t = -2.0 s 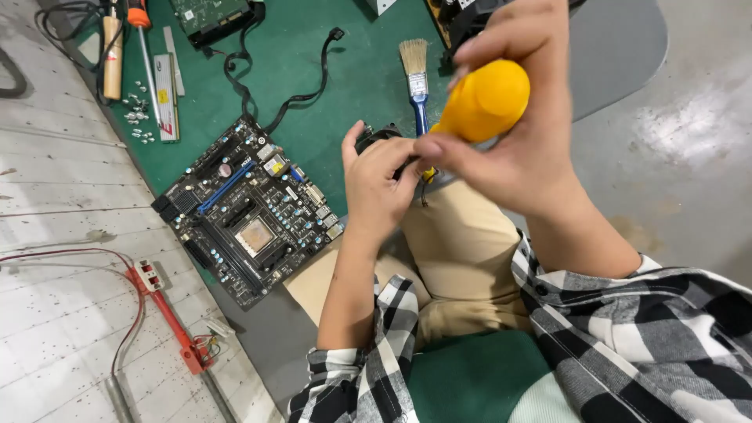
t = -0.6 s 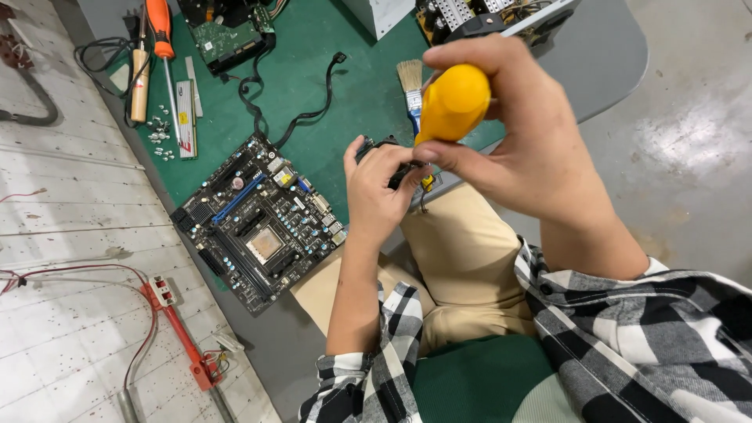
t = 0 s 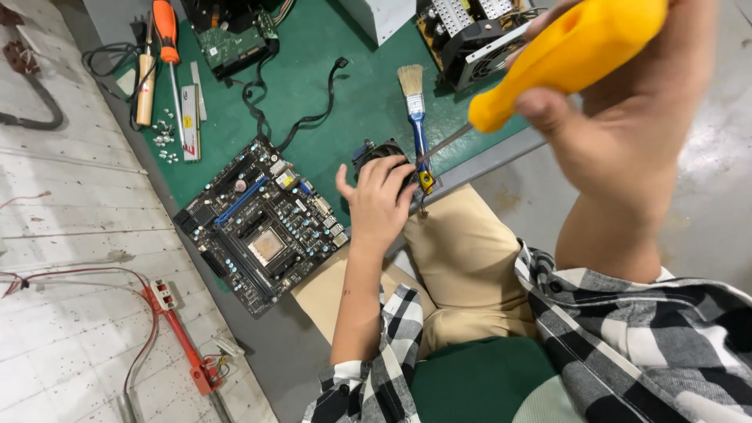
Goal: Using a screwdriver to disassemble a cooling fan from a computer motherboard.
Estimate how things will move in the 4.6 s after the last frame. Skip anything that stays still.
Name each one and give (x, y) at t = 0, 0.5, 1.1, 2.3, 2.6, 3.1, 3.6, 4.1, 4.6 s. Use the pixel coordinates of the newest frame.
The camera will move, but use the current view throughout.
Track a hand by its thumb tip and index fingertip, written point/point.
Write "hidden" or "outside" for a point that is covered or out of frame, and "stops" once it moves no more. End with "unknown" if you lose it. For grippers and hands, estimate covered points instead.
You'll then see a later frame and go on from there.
yellow-handled screwdriver: (529, 85) (470, 109) (449, 139) (453, 133) (433, 140) (427, 156) (432, 153) (430, 151) (457, 112)
right hand: (528, 103)/outside (451, 125)/(483, 50) (427, 171)/(446, 96) (428, 161)/(456, 86) (437, 166)/(425, 89) (432, 199)/(397, 129) (410, 189)/(403, 128) (407, 193)/(401, 124) (424, 167)/(426, 73)

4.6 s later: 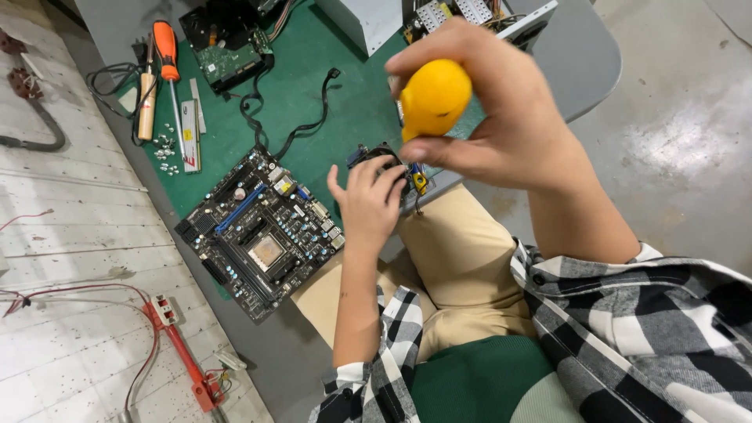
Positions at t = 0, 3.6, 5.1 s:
yellow-handled screwdriver: (429, 103) (550, 139) (346, 208)
black cooling fan: (381, 165) (344, 186) (344, 186)
left hand: (402, 180)/(401, 171) (358, 217)/(361, 208) (381, 211)/(381, 208)
right hand: (403, 154)/(400, 70) (621, 114)/(596, 116) (349, 217)/(347, 203)

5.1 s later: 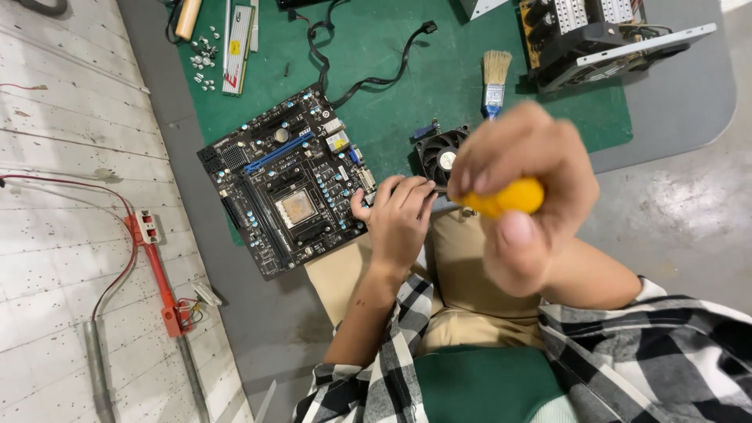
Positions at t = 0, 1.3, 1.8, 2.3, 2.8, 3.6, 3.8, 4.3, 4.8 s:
yellow-handled screwdriver: (496, 199) (504, 250) (509, 197) (515, 232) (498, 203) (490, 224) (501, 227) (466, 225) (507, 198)
black cooling fan: (444, 159) (444, 159) (444, 159) (438, 147) (431, 172) (419, 169) stops
left hand: (430, 191)/(431, 187) (437, 195)/(430, 189) (439, 234)/(416, 164) (519, 227)/(540, 193) (499, 246)/(469, 140) (412, 204)/(417, 142) (411, 205)/(417, 144) (423, 179)/(418, 146) (421, 195)/(419, 143)
right hand: (513, 213)/(485, 189) (525, 260)/(476, 245) (532, 193)/(501, 235) (487, 181)/(438, 184) (465, 240)/(467, 186) (478, 240)/(466, 215) (516, 239)/(468, 214) (459, 258)/(452, 268) (481, 194)/(447, 196)

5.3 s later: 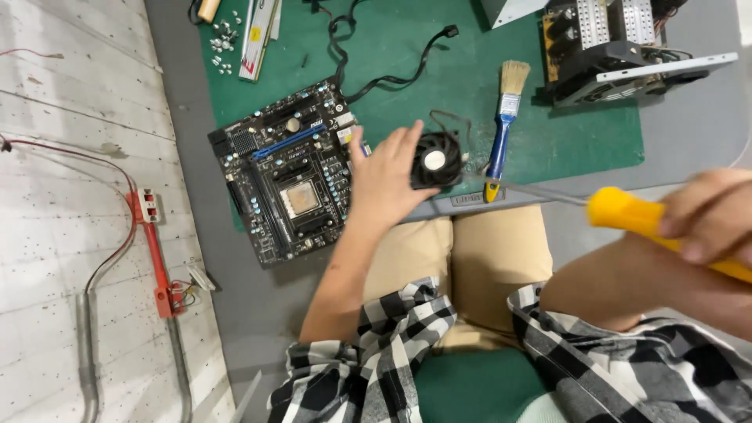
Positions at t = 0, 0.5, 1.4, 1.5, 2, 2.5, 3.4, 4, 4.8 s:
yellow-handled screwdriver: (623, 210) (610, 192) (574, 171) (566, 162) (543, 163) (521, 142) (629, 72) (534, 154) (480, 187)
black cooling fan: (434, 160) (442, 157) (444, 158) (444, 159) (445, 157) stops
right hand: outside/(721, 247) outside/(707, 210) (695, 181)/(667, 154) (673, 170)/(645, 140) (684, 204)/(620, 190) (666, 175)/(601, 193) (742, 61)/(652, 119) (648, 131)/(611, 127) (481, 222)/(469, 178)

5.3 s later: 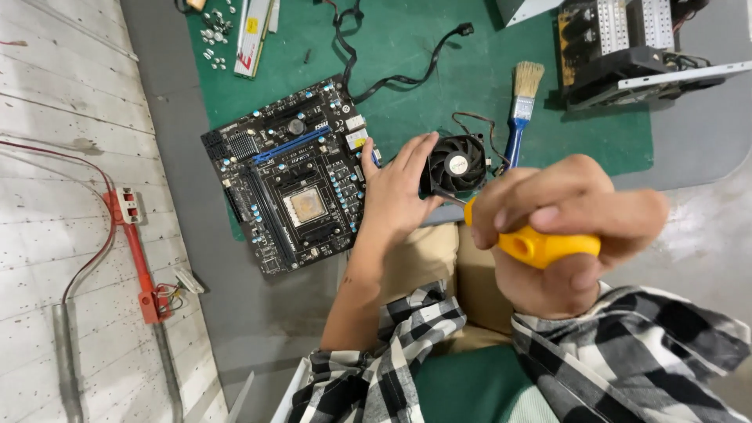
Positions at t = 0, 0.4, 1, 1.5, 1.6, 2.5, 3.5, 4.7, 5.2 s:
yellow-handled screwdriver: (517, 241) (546, 233) (509, 186) (525, 232) (525, 228) (523, 188) (559, 202) (555, 251) (546, 221)
black cooling fan: (456, 165) (455, 171) (436, 178) (453, 170) (454, 163) (445, 143) (456, 162) (476, 162) (475, 149)
left hand: (446, 201)/(434, 137) (444, 203)/(434, 140) (458, 197)/(434, 138) (443, 199)/(432, 137) (445, 198)/(433, 136) (425, 181)/(432, 150) (449, 187)/(436, 140) (456, 206)/(456, 209) (457, 190)/(454, 171)
right hand: (585, 258)/(543, 228) (560, 247)/(506, 257) (577, 187)/(528, 212) (592, 223)/(518, 238) (580, 220)/(511, 246) (501, 213)/(499, 247) (572, 248)/(563, 255) (548, 279)/(540, 239) (522, 225)/(492, 217)

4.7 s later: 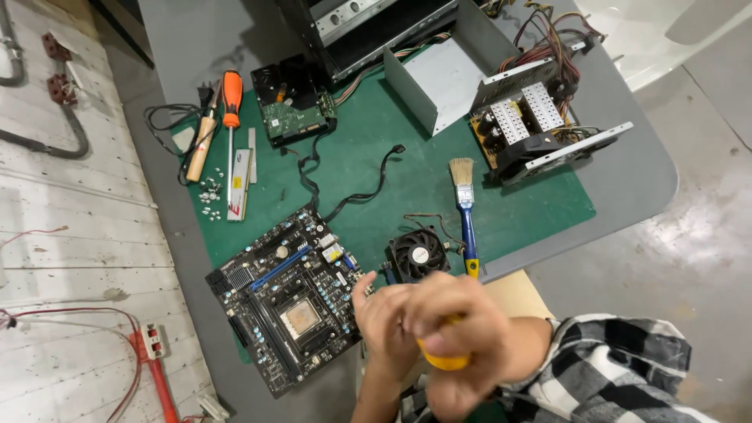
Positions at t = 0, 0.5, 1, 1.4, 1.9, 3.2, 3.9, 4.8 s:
yellow-handled screwdriver: (444, 350) (430, 328) (407, 342) (422, 306) (387, 367) (420, 334) (447, 310) (416, 284)
black cooling fan: (418, 255) (417, 243) (418, 252) (418, 251) (418, 250) (417, 244) (412, 233) hidden
left hand: (410, 298)/(414, 299) (414, 279)/(409, 261) (419, 279)/(408, 249) (413, 277)/(411, 254) (358, 263)/(373, 236) (397, 281)/(408, 247) (421, 276)/(398, 240) (407, 268)/(399, 247)
right hand: (444, 375)/(429, 343) (406, 339)/(396, 329) (396, 372)/(385, 368) (438, 333)/(411, 330) (403, 360)/(365, 380) (437, 351)/(385, 332) (463, 304)/(423, 321) (400, 318)/(394, 289)

